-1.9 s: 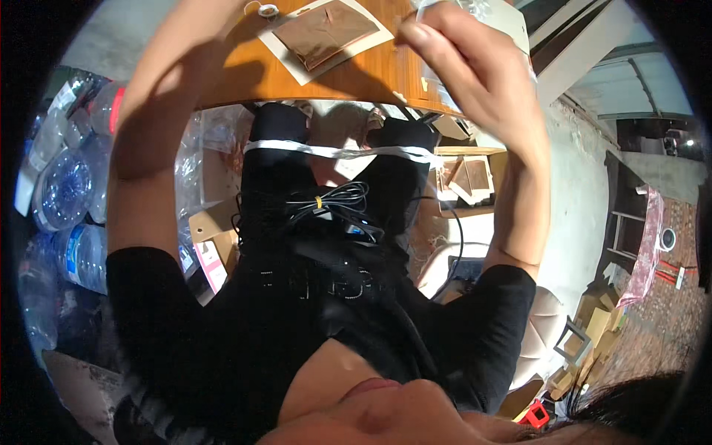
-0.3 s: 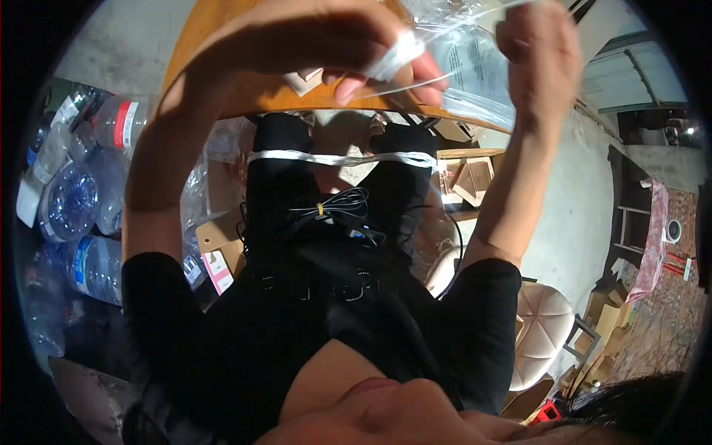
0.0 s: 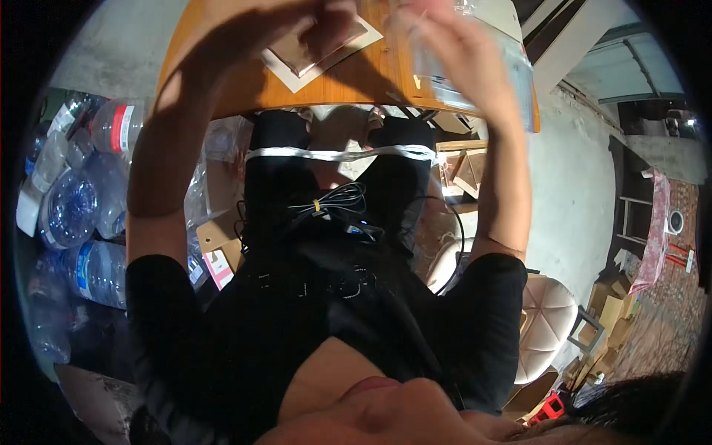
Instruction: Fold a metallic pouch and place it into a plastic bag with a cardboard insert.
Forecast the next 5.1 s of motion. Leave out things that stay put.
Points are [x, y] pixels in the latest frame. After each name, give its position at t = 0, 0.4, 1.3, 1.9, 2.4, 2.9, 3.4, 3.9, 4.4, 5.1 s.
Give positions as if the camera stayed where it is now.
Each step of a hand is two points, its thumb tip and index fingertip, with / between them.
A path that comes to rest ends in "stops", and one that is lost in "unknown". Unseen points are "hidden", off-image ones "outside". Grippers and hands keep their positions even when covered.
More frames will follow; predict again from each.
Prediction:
white cord: [363, 75] [342, 99] [354, 63] [345, 103] outside hidden hidden hidden hidden hidden
white cord: hidden hidden hidden hidden hidden hidden hidden hidden [444, 148] [424, 21]
left hand: outside [336, 113]/[359, 113] [351, 60]/[361, 76] [351, 91]/[352, 105] [316, 37]/[330, 38] [224, 91]/[237, 88] [268, 114]/[279, 108] [279, 119]/[293, 113] [288, 124]/[300, 118] [516, 5]/[517, 10]
right hand: [407, 37]/[392, 32] [440, 30]/[428, 25] [384, 66]/[377, 48] [367, 104]/[369, 93] outside [425, 143]/[420, 138] [428, 156]/[428, 149] [445, 151]/[446, 148] [456, 145]/[453, 144] [468, 30]/[415, 25]

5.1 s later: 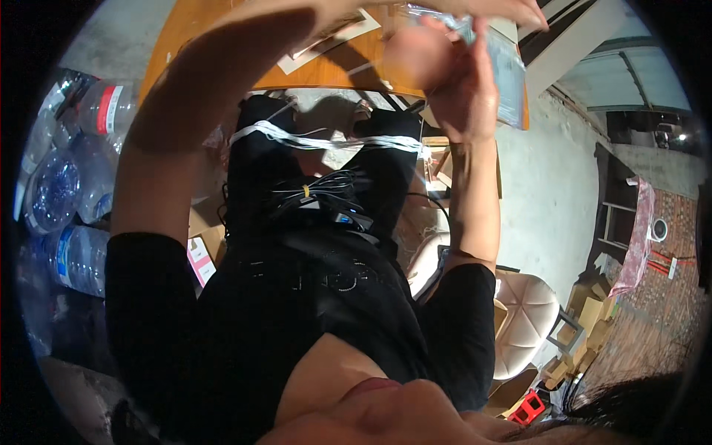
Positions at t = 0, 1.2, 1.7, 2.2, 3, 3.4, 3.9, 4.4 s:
white cord: [443, 19] [410, 49] [405, 12] [395, 8] [385, 60] [372, 74] [375, 76] [415, 26]
right hand: [481, 34]/[432, 22] outside [448, 26]/[433, 27] [426, 54]/[420, 52] [421, 61]/[415, 49] [391, 86]/[385, 61] [386, 81]/[391, 67] [425, 28]/[423, 25]

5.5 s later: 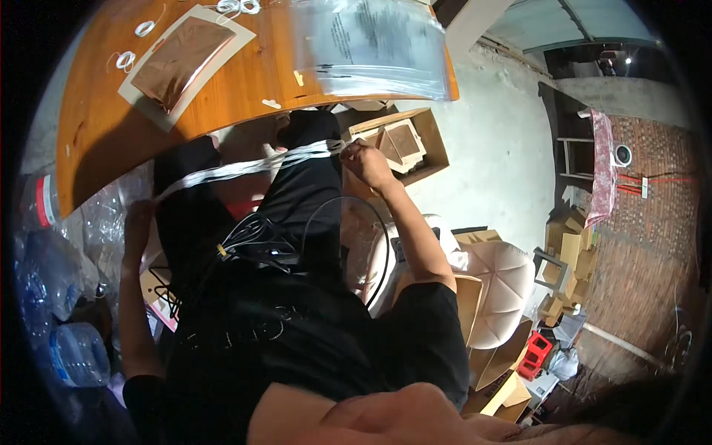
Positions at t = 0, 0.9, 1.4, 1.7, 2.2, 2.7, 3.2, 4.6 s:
bundle of white cords: [251, 167] [226, 171] [227, 171] [223, 171] [239, 167] [255, 167] [257, 169] [248, 169]
left hand: [148, 209]/[148, 206] [132, 217]/[130, 215] [136, 213]/[136, 212] [137, 216]/[138, 215] [169, 190]/[170, 184] [240, 182]/[244, 173] [298, 153]/[298, 150] [278, 70]/[281, 72]
right hand: [344, 161]/[344, 157] [308, 158]/[312, 153] [300, 153]/[297, 147] [297, 152]/[293, 149] [300, 148]/[300, 147] [312, 142]/[309, 141] [312, 143]/[307, 144] [295, 42]/[277, 46]

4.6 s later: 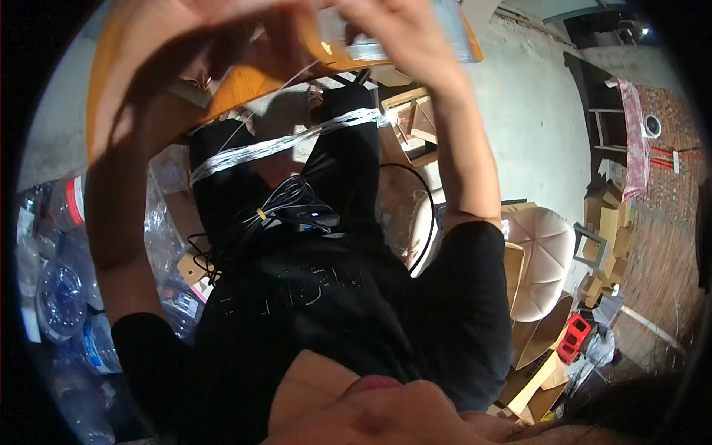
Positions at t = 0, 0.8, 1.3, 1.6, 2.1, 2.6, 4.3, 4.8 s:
white cord: [291, 78] [249, 17] outside outside [277, 140] [258, 92] [290, 103] outside
left hand: [321, 30]/[322, 36] outside outside outside [258, 135]/[275, 120] [265, 122]/[271, 102] [275, 100]/[289, 71] [205, 4]/outside
right hand: [334, 6]/[317, 13] [274, 3]/[269, 1] [279, 71]/[268, 49] [294, 72]/[291, 79] [297, 98]/[291, 97] [290, 139]/[286, 133] [307, 105]/[306, 95] [349, 97]/[341, 85]

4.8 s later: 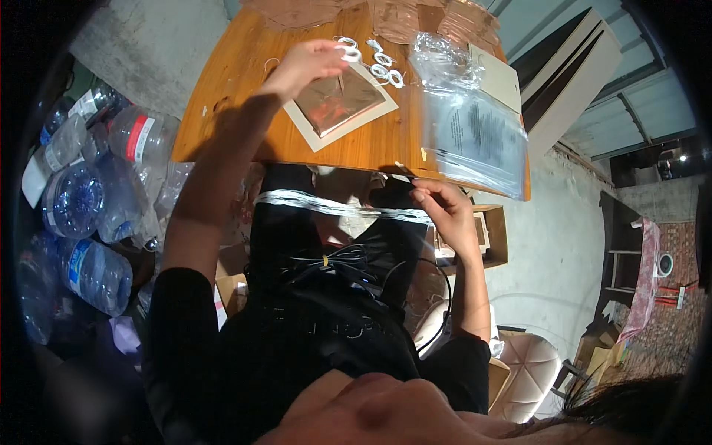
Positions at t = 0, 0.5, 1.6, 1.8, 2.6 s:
left hand: [339, 55]/[342, 51] [350, 122]/[356, 109] [364, 188]/[370, 179] [366, 194]/[371, 186] [475, 171]/[475, 179]
right hand: [419, 196]/[417, 182] [428, 232]/[427, 228] [402, 215]/[402, 213] [407, 212]/[407, 210] [468, 163]/[431, 161]

